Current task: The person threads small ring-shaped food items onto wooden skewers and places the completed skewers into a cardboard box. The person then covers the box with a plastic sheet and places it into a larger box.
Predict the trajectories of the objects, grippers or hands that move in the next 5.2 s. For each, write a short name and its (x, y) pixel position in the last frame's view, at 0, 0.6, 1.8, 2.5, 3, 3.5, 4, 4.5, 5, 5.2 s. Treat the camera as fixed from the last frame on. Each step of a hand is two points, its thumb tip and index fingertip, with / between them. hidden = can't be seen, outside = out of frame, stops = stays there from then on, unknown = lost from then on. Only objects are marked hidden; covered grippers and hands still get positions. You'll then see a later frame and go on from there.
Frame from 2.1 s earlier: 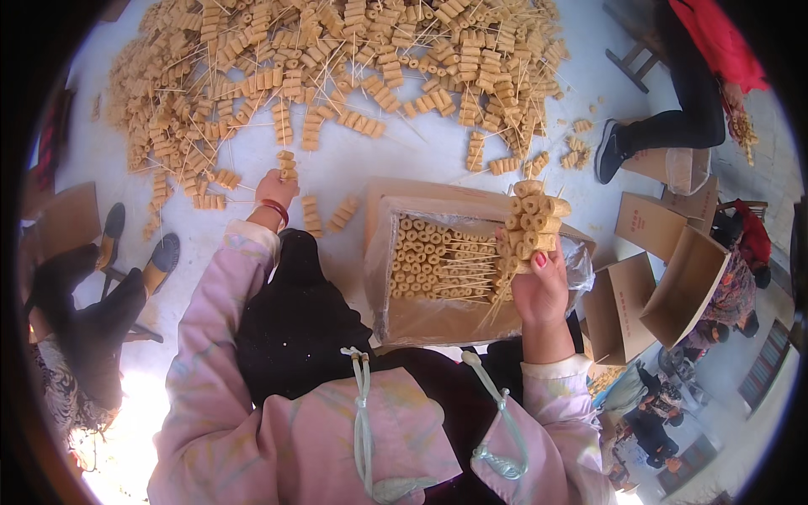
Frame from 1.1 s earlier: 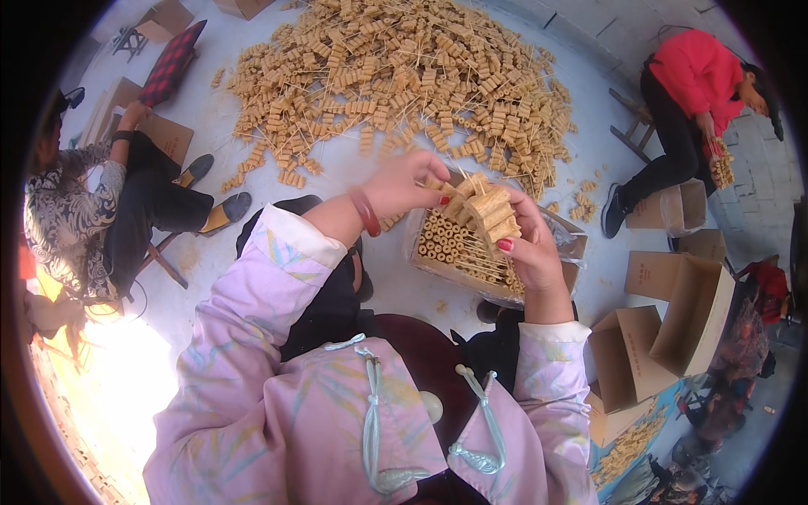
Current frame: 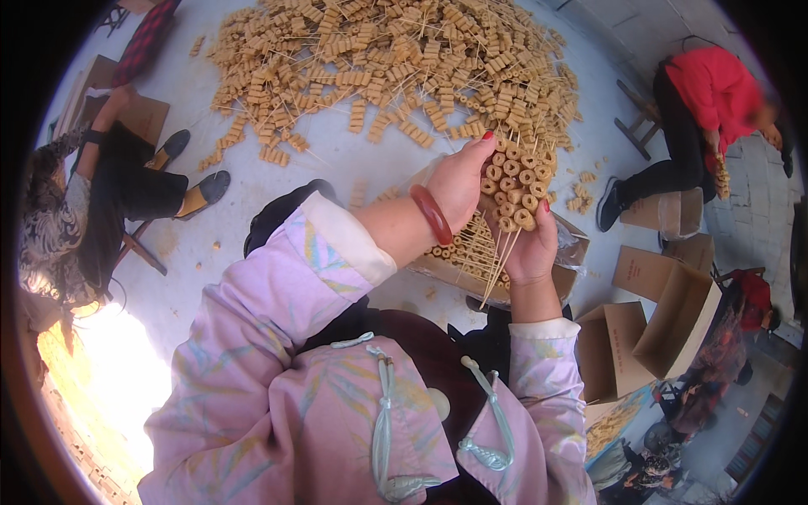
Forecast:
bunch of ring snack skewers: (515, 187) (521, 189) (547, 212) (548, 193) (543, 188) stops
skewer of ring snacks: (357, 194) hidden (384, 205) (458, 148) (496, 163) (510, 177) hidden hidden hidden hidden
left hand: (489, 135)/(511, 140) (502, 140)/(520, 148) (371, 206)/(355, 202) (448, 151)/(457, 138) (482, 177)/(491, 131) (491, 178)/(495, 173) (503, 205)/(488, 183) (503, 196)/(500, 173) (508, 206)/(511, 162) (508, 203)/(517, 159)
right hand: (544, 199)/(516, 170) (552, 195)/(522, 166) (577, 219)/(539, 194) (582, 217)/(540, 167) (577, 216)/(551, 170) (568, 205)/(547, 170) stops

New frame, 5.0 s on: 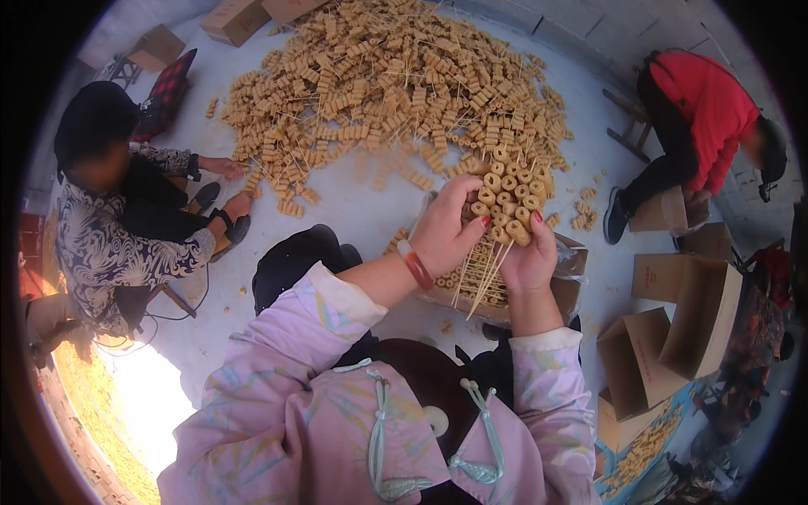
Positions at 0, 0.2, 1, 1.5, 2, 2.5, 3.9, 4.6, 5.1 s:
bunch of ring snack skewers: (510, 199) (512, 199) (510, 201) (508, 219) (496, 265) (484, 278) (484, 288) (484, 288) (492, 290)
left hand: (483, 224)/(481, 183) (483, 221)/(484, 179) (504, 209)/(479, 171) (509, 235)/(502, 191) (483, 218)/(478, 224) (473, 288)/(476, 249) (465, 294)/(464, 284) (460, 288)/(464, 268) (465, 284)/(477, 266)
right hand: (535, 215)/(517, 186) (537, 215)/(519, 185) (518, 217)/(516, 180) (505, 253)/(525, 187) (505, 294)/(504, 233) (493, 301)/(480, 254) (495, 298)/(492, 266) (501, 294)/(495, 264) (523, 301)/(521, 295)

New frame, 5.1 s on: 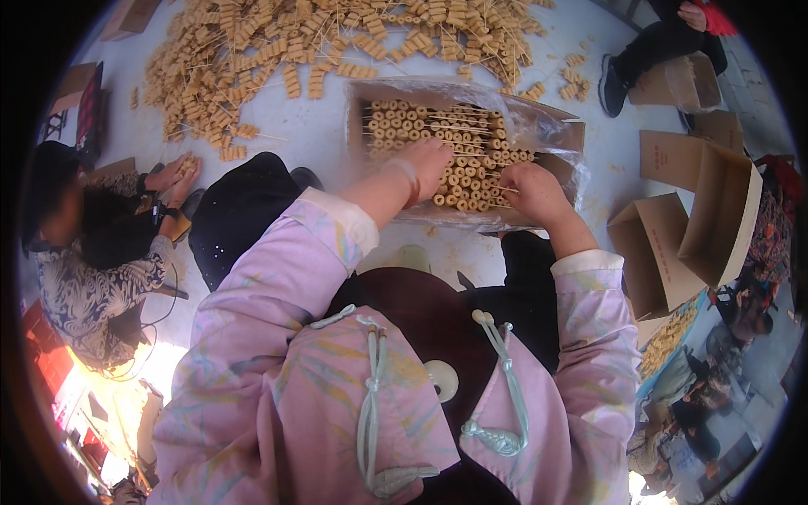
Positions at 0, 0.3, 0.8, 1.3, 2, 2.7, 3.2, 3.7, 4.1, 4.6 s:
bunch of ring snack skewers: (470, 182) (466, 181) (466, 181) (464, 180) (454, 179) (459, 180) (462, 180) stops
left hand: (435, 181)/(446, 156) (432, 182)/(448, 157) (435, 200)/(448, 155) (429, 201)/(451, 158) (422, 204)/(421, 187) (431, 192)/(433, 190) (437, 192)/(432, 190) (442, 192)/(434, 190) (436, 193)/(431, 189) (436, 188)/(433, 181)
right hand: (511, 190)/(507, 184) (509, 198)/(504, 195) (505, 194)/(504, 193) (495, 177)/(492, 166) (485, 181)/(475, 156) (487, 182)/(472, 155) (493, 192)/(472, 154) (488, 182)/(475, 147) (504, 183)/(500, 169) (503, 187)/(503, 186)

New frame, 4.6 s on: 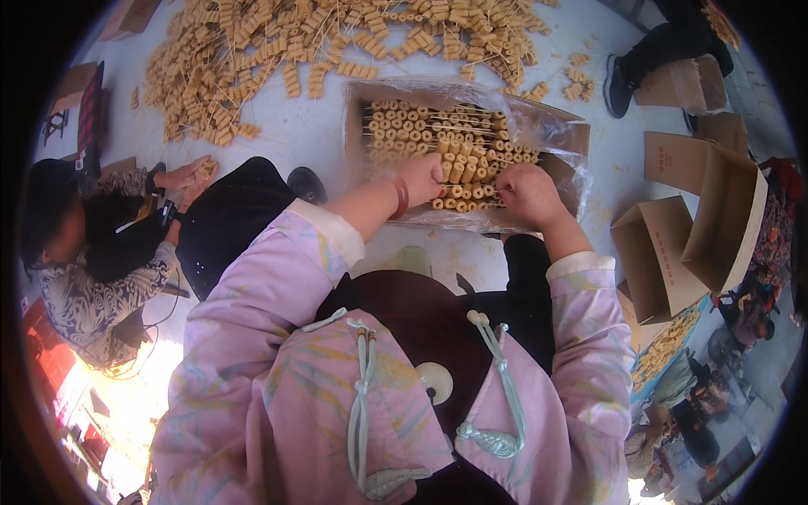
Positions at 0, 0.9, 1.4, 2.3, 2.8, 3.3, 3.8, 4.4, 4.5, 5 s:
left hand: (437, 190)/(434, 183) (444, 180)/(442, 167) (438, 175)/(434, 166) (453, 218)/(442, 205) (440, 197)/(446, 181) (441, 191)/(445, 182) (442, 185)/(442, 182) (438, 191)/(440, 185) (435, 194)/(437, 187) (442, 207)/(440, 195)
right hand: (506, 190)/(505, 188) (481, 191)/(487, 177) (506, 179)/(509, 166) (493, 192)/(487, 179) (490, 192)/(484, 185) (489, 200)/(488, 197) (493, 203)/(493, 203) (489, 209)/(495, 206) (487, 213)/(492, 209) (482, 201)/(480, 188)

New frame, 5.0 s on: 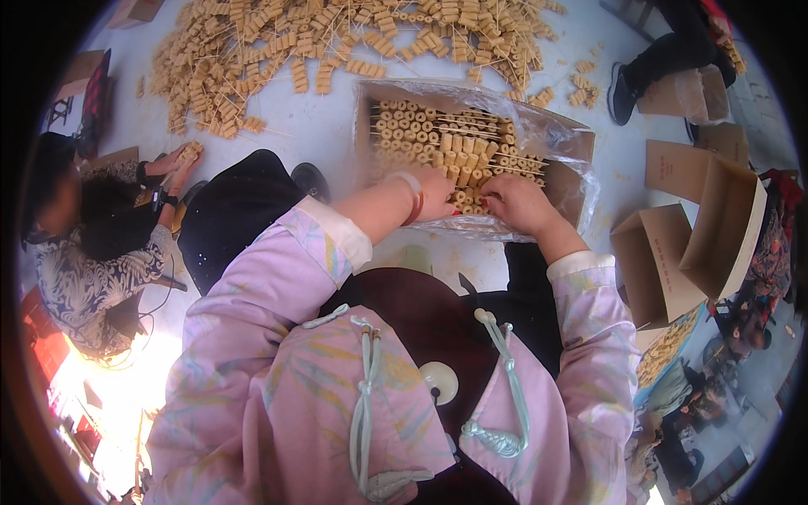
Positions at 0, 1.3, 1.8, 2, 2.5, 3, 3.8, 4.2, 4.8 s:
left hand: (447, 208)/(445, 196) (441, 193)/(454, 182) (426, 168)/(434, 150) (433, 176)/(443, 160) (444, 185)/(453, 171) (435, 165)/(449, 142) (447, 193)/(455, 153) (443, 205)/(456, 155) (461, 194)/(454, 160)
right hand: (487, 202)/(485, 190) (489, 169)/(490, 156) (483, 171)/(485, 160) (491, 174)/(489, 165) (491, 153)/(489, 138) (498, 166)/(492, 162) (490, 184)/(489, 150) (487, 198)/(488, 156) (487, 194)/(487, 154)

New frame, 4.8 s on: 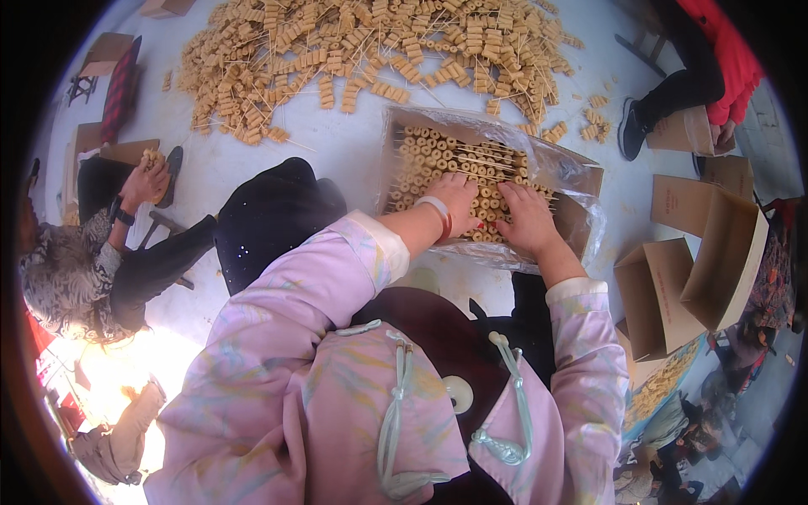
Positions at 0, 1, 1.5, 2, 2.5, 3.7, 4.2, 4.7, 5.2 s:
bunch of ring snack skewers: (487, 208) (461, 205) stops
skewer of ring snacks: hidden hidden hidden (341, 102) (397, 14) (376, 15) (367, 5) (460, 30) (523, 81)
skewer of ring snacks: hidden hidden hidden (265, 124) (265, 124) (280, 121) (299, 34) (439, 41) (467, 56)
left hand: (475, 222)/(470, 188) (234, 120)/(231, 102) (308, 103)/(301, 94) (335, 107)/(343, 107) (368, 112)/(378, 118) (300, 129)/(297, 124) (369, 56)/(374, 33) (454, 83)/(443, 46) (485, 126)/(464, 78)
right hand: (499, 223)/(501, 185) (478, 231)/(475, 200) (435, 178)/(426, 153) (379, 110)/(375, 103) (355, 90)/(363, 87) (393, 72)/(379, 82) (408, 131)/(364, 148) (432, 155)/(427, 158) (478, 109)/(510, 76)

